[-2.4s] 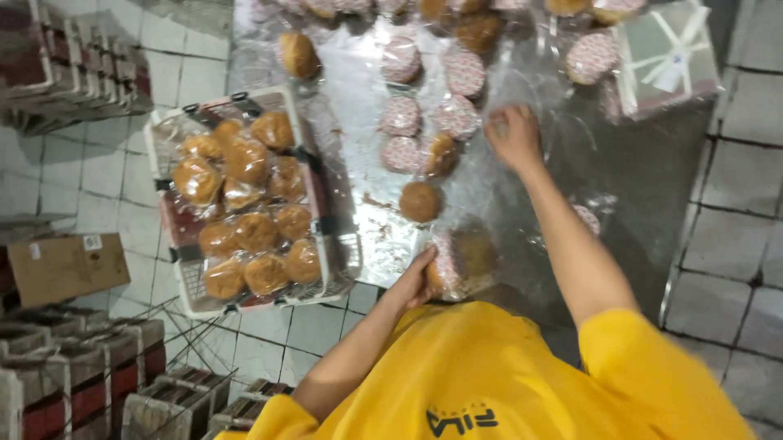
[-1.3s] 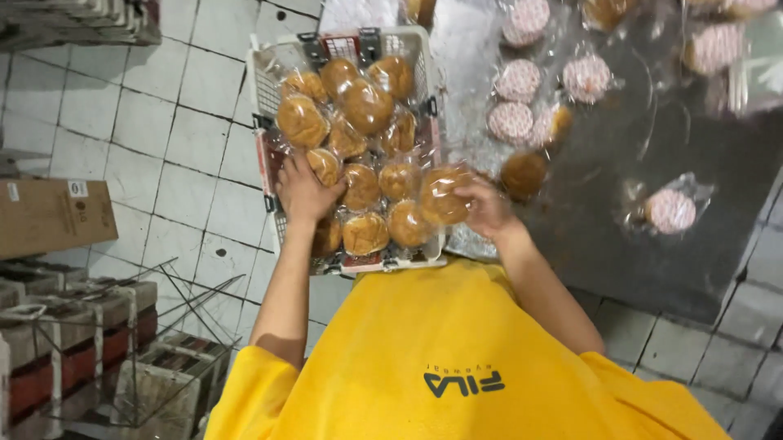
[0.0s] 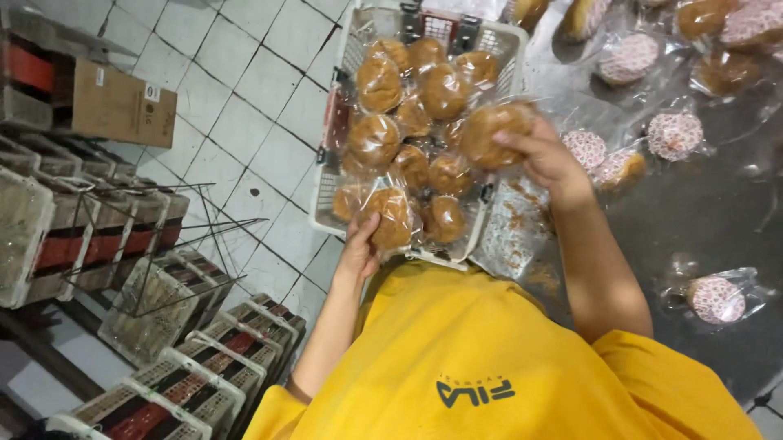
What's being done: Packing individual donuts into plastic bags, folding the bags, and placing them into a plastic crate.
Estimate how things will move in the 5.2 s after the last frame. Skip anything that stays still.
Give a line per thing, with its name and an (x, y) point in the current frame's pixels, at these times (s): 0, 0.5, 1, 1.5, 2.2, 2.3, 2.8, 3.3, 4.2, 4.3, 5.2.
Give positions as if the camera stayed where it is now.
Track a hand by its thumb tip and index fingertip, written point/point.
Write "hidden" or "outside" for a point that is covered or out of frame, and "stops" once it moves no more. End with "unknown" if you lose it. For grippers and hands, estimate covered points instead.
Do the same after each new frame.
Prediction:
bagged golden donut: (495, 134) (440, 144) stops
bagged donut in pink patterned liner: (389, 218) (432, 188) (575, 242) (681, 322) (623, 297) (607, 286) (661, 276) (648, 330) (639, 321) (632, 314) (662, 286)
left hand: (377, 212)/(371, 191) (426, 186)/(407, 158) (585, 247)/(606, 199) (714, 341)/(741, 253) (645, 301)/(654, 260) (628, 287)/(629, 246) (690, 285)/(663, 209) (638, 275)/(646, 263) (653, 271)/(641, 253) (648, 262)/(637, 244) (646, 209)/(644, 220)
right hand: (499, 134)/(505, 109) (455, 193)/(461, 172) (603, 265)/(608, 218) (754, 279)/(763, 273) outside/(780, 311) (721, 293)/(714, 286) (654, 285)/(671, 254) (739, 281)/(729, 279) (778, 356)/(756, 294) (751, 358)/(713, 255) (763, 259)/(755, 269)

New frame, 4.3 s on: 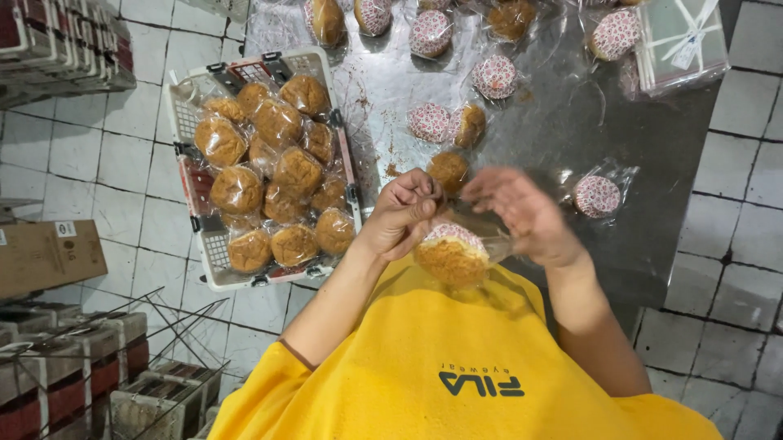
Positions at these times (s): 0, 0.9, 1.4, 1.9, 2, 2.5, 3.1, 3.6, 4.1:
bagged donut in pink patterned liner: (453, 253) (474, 220) (468, 209) (468, 219) (470, 182) (414, 182) (244, 238) (250, 222) (248, 225)
bagged donut in pink patterned liner: (431, 122) (431, 122) (431, 122) (431, 122) (431, 122) (431, 122) (387, 115) (295, 218) hidden
left hand: (437, 206)/(428, 195) (431, 162)/(438, 171) (432, 160)/(431, 160) (431, 144)/(428, 152) (423, 141)/(420, 149) (375, 178)/(404, 172) (259, 246)/(222, 217) (271, 236)/(235, 196) (330, 233)/(324, 202)
right hand: (527, 249)/(489, 177) (530, 162)/(533, 173) (521, 150)/(532, 158) (511, 153)/(523, 158) (499, 149)/(517, 151) (441, 188)/(444, 184) (388, 106)/(379, 105) (286, 222)/(299, 191) (431, 202)/(444, 172)

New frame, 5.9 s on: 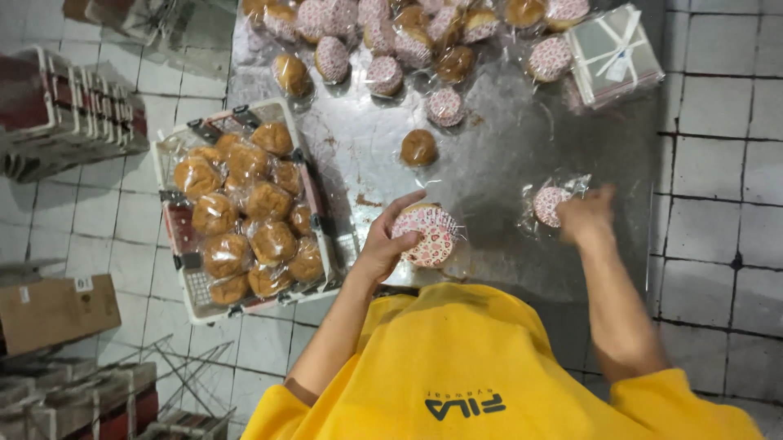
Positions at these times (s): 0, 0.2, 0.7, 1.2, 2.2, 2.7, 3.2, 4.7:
bagged donut in pink patterned liner: (418, 148) (418, 148) (418, 148) (418, 148) (416, 137) (444, 195) stops
bagged donut in pink patterned liner: (425, 235) (423, 210) (454, 239) (479, 243) (504, 169) (497, 182) stops
bagged donut in pink patterned liner: (445, 106) (445, 106) (445, 106) (445, 106) (445, 106) (436, 104) (438, 165) (407, 179)
bagged donut in pink patterned liner: (455, 64) (455, 64) (455, 64) (455, 64) (455, 64) (455, 64) (455, 64) (462, 203)
left hand: (413, 234)/(415, 189) (439, 222)/(420, 181) (437, 187)/(444, 187) (443, 192)/(443, 198) (436, 165)/(427, 123) (460, 201)/(442, 164) (441, 158)/(427, 153) (473, 198)/(458, 147)
right hand: (532, 210)/(537, 204) (473, 235)/(476, 208) (457, 249)/(453, 223) (510, 184)/(518, 186) (497, 195)/(507, 161) (429, 118)/(432, 87) (467, 145)/(467, 137) (482, 144)/(486, 137)

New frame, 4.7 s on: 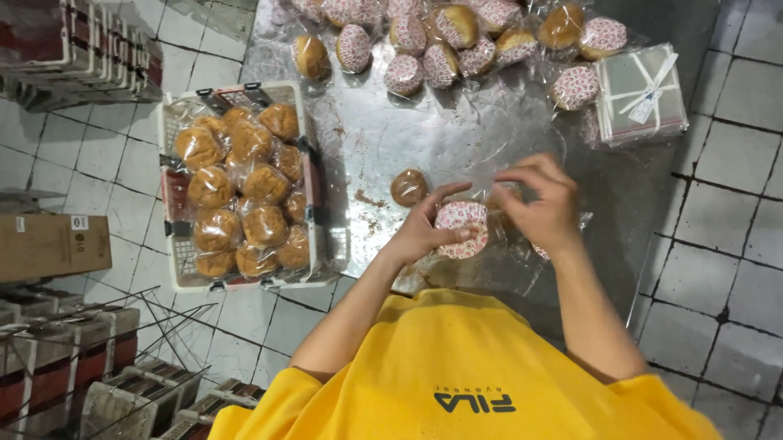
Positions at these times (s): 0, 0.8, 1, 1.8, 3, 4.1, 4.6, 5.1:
bagged donut in pink patterned liner: (461, 229) (398, 249) (384, 241) (452, 266) (395, 223) hidden (376, 216) (376, 216)
bagged donut in pink patterned liner: hidden hidden hidden hidden (497, 9) (414, 215) (366, 258) (342, 234)
left hand: (472, 236)/(466, 181) (357, 259)/(376, 207) (349, 242)/(360, 208) (423, 220)/(429, 216) (408, 228)/(394, 193) (419, 215)/(412, 166) (373, 267)/(368, 187) (338, 227)/(344, 191)
right hand: (491, 184)/(495, 177) (576, 207)/(573, 191) (512, 272)/(510, 249) (465, 253)/(464, 235) (465, 43)/(491, 2) (457, 204)/(458, 188) (395, 181)/(392, 178) (499, 265)/(501, 241)

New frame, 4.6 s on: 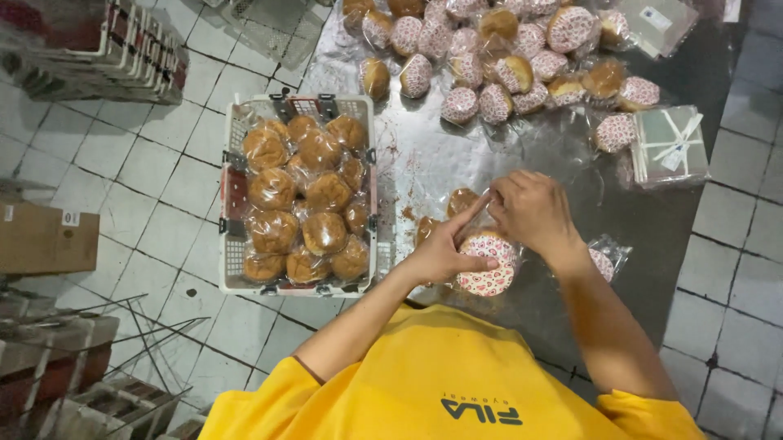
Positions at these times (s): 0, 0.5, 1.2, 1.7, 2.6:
bagged donut in pink patterned liner: (486, 262) (443, 240) (531, 268) (574, 202) hidden
left hand: (500, 270)/(487, 195) (448, 232)/(444, 200) (519, 206)/(521, 210) (549, 199)/(534, 196) (467, 224)/(468, 215)
right hand: (502, 193)/(501, 191) (575, 285)/(574, 263) (552, 263)/(548, 236) (600, 221)/(611, 223) (484, 113)/(511, 88)

